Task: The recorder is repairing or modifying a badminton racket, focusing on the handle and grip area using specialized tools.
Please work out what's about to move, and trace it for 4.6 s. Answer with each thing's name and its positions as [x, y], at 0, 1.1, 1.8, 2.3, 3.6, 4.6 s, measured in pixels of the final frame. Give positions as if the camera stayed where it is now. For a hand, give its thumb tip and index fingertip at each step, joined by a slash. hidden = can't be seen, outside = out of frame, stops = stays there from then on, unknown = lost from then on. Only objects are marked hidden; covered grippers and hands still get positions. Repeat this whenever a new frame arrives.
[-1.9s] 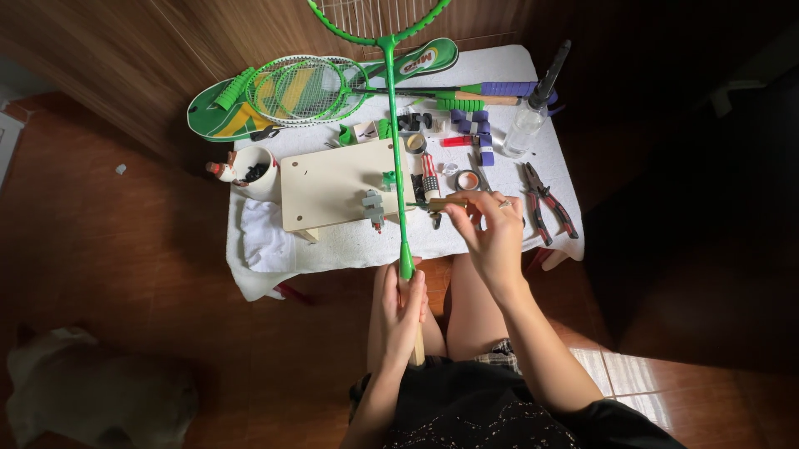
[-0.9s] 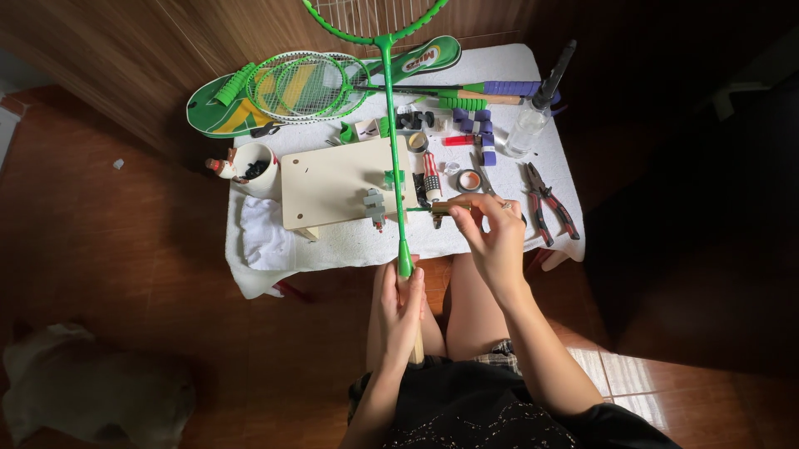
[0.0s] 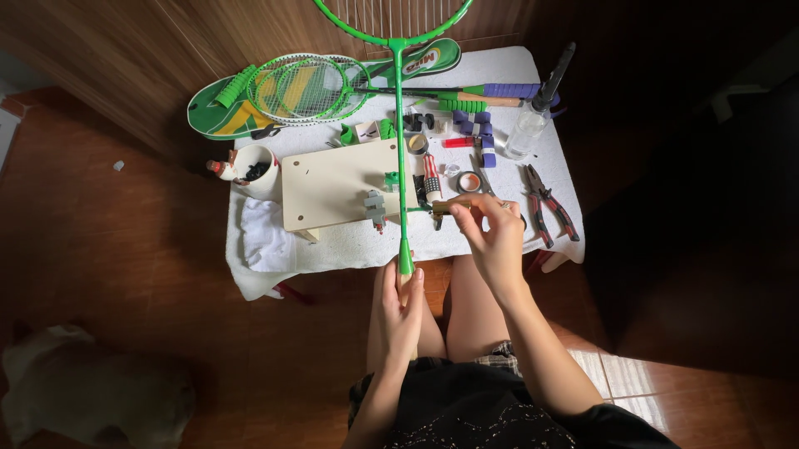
green badminton racket with bare wooden handle: [401, 145] [385, 142] [406, 140] [407, 142] [406, 143] [399, 143]
gold nail polish cap with brush: [448, 207] [478, 186] [462, 199] [456, 197] [455, 199] [473, 189]
left hand: [418, 273]/[411, 254] [415, 275]/[422, 259] [427, 277]/[429, 258] [425, 275]/[420, 253] [424, 275]/[413, 255] [414, 276]/[419, 249]
right hand: [452, 208]/[456, 203] [484, 196]/[482, 181] [464, 208]/[469, 193] [456, 206]/[461, 191] [465, 193]/[466, 199] [480, 191]/[478, 191]

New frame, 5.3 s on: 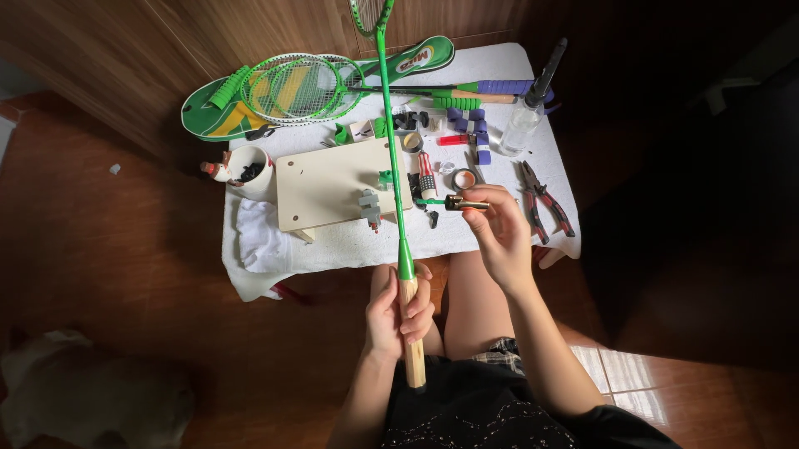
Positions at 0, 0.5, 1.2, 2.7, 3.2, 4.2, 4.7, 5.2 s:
green badminton racket with bare wooden handle: [392, 143] [393, 146] [407, 145] [392, 156] [365, 142] [343, 93] [380, 141] [374, 168]
gold nail polish cap with brush: [462, 203] [469, 200] [456, 197] [520, 191] [525, 195] [541, 198] [559, 194] [566, 190]
left hand: [388, 268]/[424, 278] [391, 276]/[415, 295] [397, 275]/[433, 291] [394, 276]/[414, 274] [396, 268]/[378, 257] [373, 252]/[347, 234] [364, 272]/[344, 255] [359, 288]/[338, 274]
right hand: [466, 213]/[468, 196] [473, 210]/[478, 195] [462, 206]/[461, 198] [520, 200]/[526, 190] [528, 205]/[535, 195] [545, 206]/[553, 194] [562, 204]/[568, 191] [569, 198]/[572, 184]

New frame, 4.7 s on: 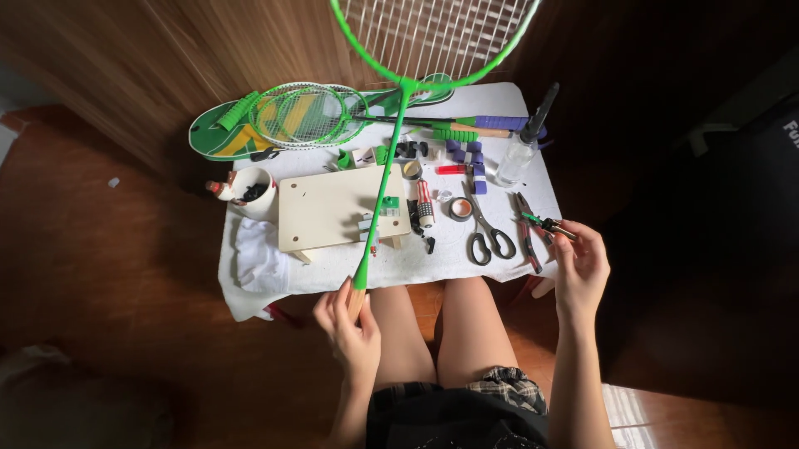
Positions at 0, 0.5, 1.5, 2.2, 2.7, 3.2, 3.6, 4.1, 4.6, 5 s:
green badminton racket with bare wooden handle: [387, 172] [380, 197] [410, 248] [411, 249] [409, 249] stops
gold nail polish cap with brush: [557, 228] [564, 225] [459, 184] [461, 184] [459, 185] [456, 184] [456, 184] [453, 191] stops
left hand: [366, 299]/[348, 281] [360, 314]/[341, 300] [372, 348]/[358, 336] stops
right hand: [560, 237]/[565, 226] [566, 232]/[568, 219] [468, 184]/[480, 186] [473, 181]/[487, 186] [468, 183]/[483, 185] [464, 184]/[478, 183] [465, 181]/[478, 182] [451, 197]/[472, 196] [446, 204]/[462, 197] [447, 204]/[467, 194]

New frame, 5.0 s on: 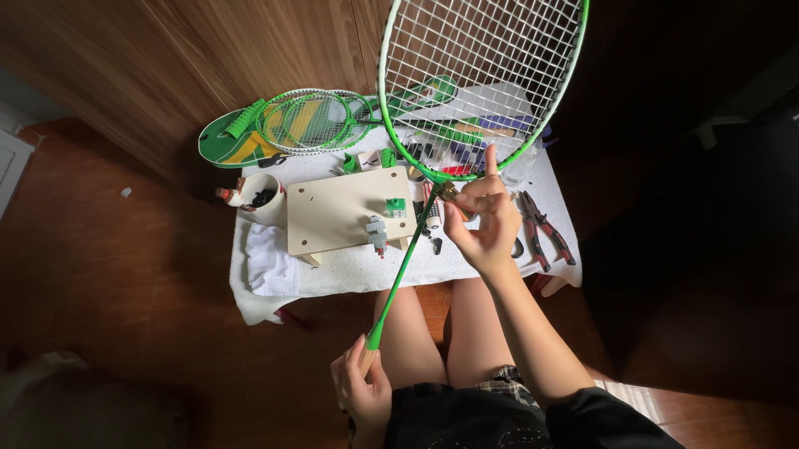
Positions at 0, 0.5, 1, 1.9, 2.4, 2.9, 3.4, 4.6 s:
green badminton racket with bare wooden handle: [409, 251] [409, 251] [409, 251] [395, 234] [400, 240] [362, 237] [354, 247] [356, 246]
gold nail polish cap with brush: [451, 192] [447, 192] [453, 193] [567, 205] [558, 193] [483, 187] [404, 188] [403, 197]
left hand: [375, 350]/[361, 337] [374, 350]/[361, 337] [374, 352]/[361, 339] [391, 347]/[407, 347] [392, 353]/[410, 353] [374, 348]/[390, 347] [369, 352]/[387, 351] [369, 353]/[386, 350]
right hand: [451, 203]/[470, 192] [450, 204]/[475, 185] [450, 201]/[467, 204] [585, 221]/[572, 204] [568, 198]/[576, 193] [499, 192]/[510, 178] [408, 196]/[398, 175] [406, 207]/[395, 187]

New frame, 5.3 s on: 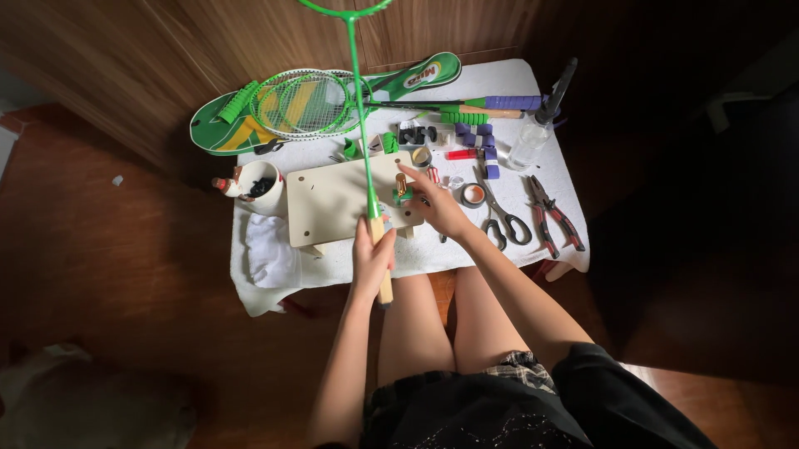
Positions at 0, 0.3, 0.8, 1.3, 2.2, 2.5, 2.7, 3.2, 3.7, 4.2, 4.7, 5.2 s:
green badminton racket with bare wooden handle: [361, 112] [368, 114] [377, 116] [372, 117] [377, 89] [387, 89] [382, 89] [370, 94] [365, 96] [366, 93] [358, 95] [326, 108]
gold nail polish cap with brush: [401, 182] [400, 191] [400, 190] [400, 191] [414, 186] [420, 190] [418, 193] [416, 192] [412, 194] [414, 193] [417, 194] [461, 99]
green nail polish bottle: [402, 197] [406, 198] [405, 198] [402, 204] [414, 209] [418, 212] [417, 215] [412, 216] [409, 217] [410, 218] [409, 215] [457, 120]
left hand: [393, 231]/[386, 220] [403, 225]/[393, 206] [403, 226]/[395, 212] [401, 226]/[394, 216] [413, 214]/[390, 207] [418, 215]/[397, 207] [417, 216]/[396, 207] [413, 216]/[391, 208] [412, 218]/[390, 208] [412, 220]/[390, 210] [409, 219]/[389, 213] [392, 234]/[373, 230]
right hand: [407, 207]/[403, 163] [409, 209]/[401, 184] [404, 210]/[396, 178] [398, 201]/[404, 187] [421, 212]/[425, 160] [432, 184]/[427, 136] [421, 192]/[406, 157] [413, 199]/[408, 157] [411, 203]/[410, 154] [411, 196]/[404, 182] [412, 197]/[409, 184] [454, 103]/[458, 90]

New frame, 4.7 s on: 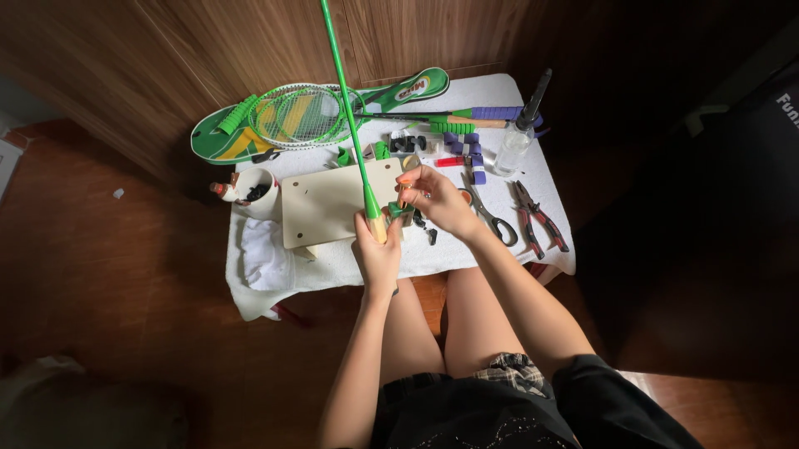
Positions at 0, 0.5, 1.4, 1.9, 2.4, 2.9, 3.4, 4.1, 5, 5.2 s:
green badminton racket with bare wooden handle: [346, 100] [315, 111] [314, 128] [302, 154] [298, 160] [372, 108] [349, 111] [322, 114] [321, 125] [316, 124]
gold nail polish cap with brush: [403, 192] [445, 103] [435, 148] stops
green nail polish bottle: [396, 211] [441, 123] [435, 159] stops
purple grip tape roll with white band: [477, 168] [477, 168] [478, 170] [478, 171] [467, 167] [447, 243] [452, 238] stops
left hand: [398, 218]/[378, 212] [381, 232]/[363, 229] [377, 242]/[366, 241] [374, 264]/[364, 271] [377, 272]/[365, 276] [431, 248]/[414, 246] [438, 249]/[406, 240] [436, 243]/[404, 239] [445, 242]/[414, 242] [442, 242]/[411, 243]
right hand: [400, 196]/[397, 184] [440, 108]/[443, 95] [451, 150]/[449, 137] [471, 177]/[478, 168] [480, 189]/[479, 179] [474, 247]/[457, 246] [482, 227]/[460, 235] [452, 245]/[456, 227] [463, 249]/[464, 249] [463, 252]/[463, 253]

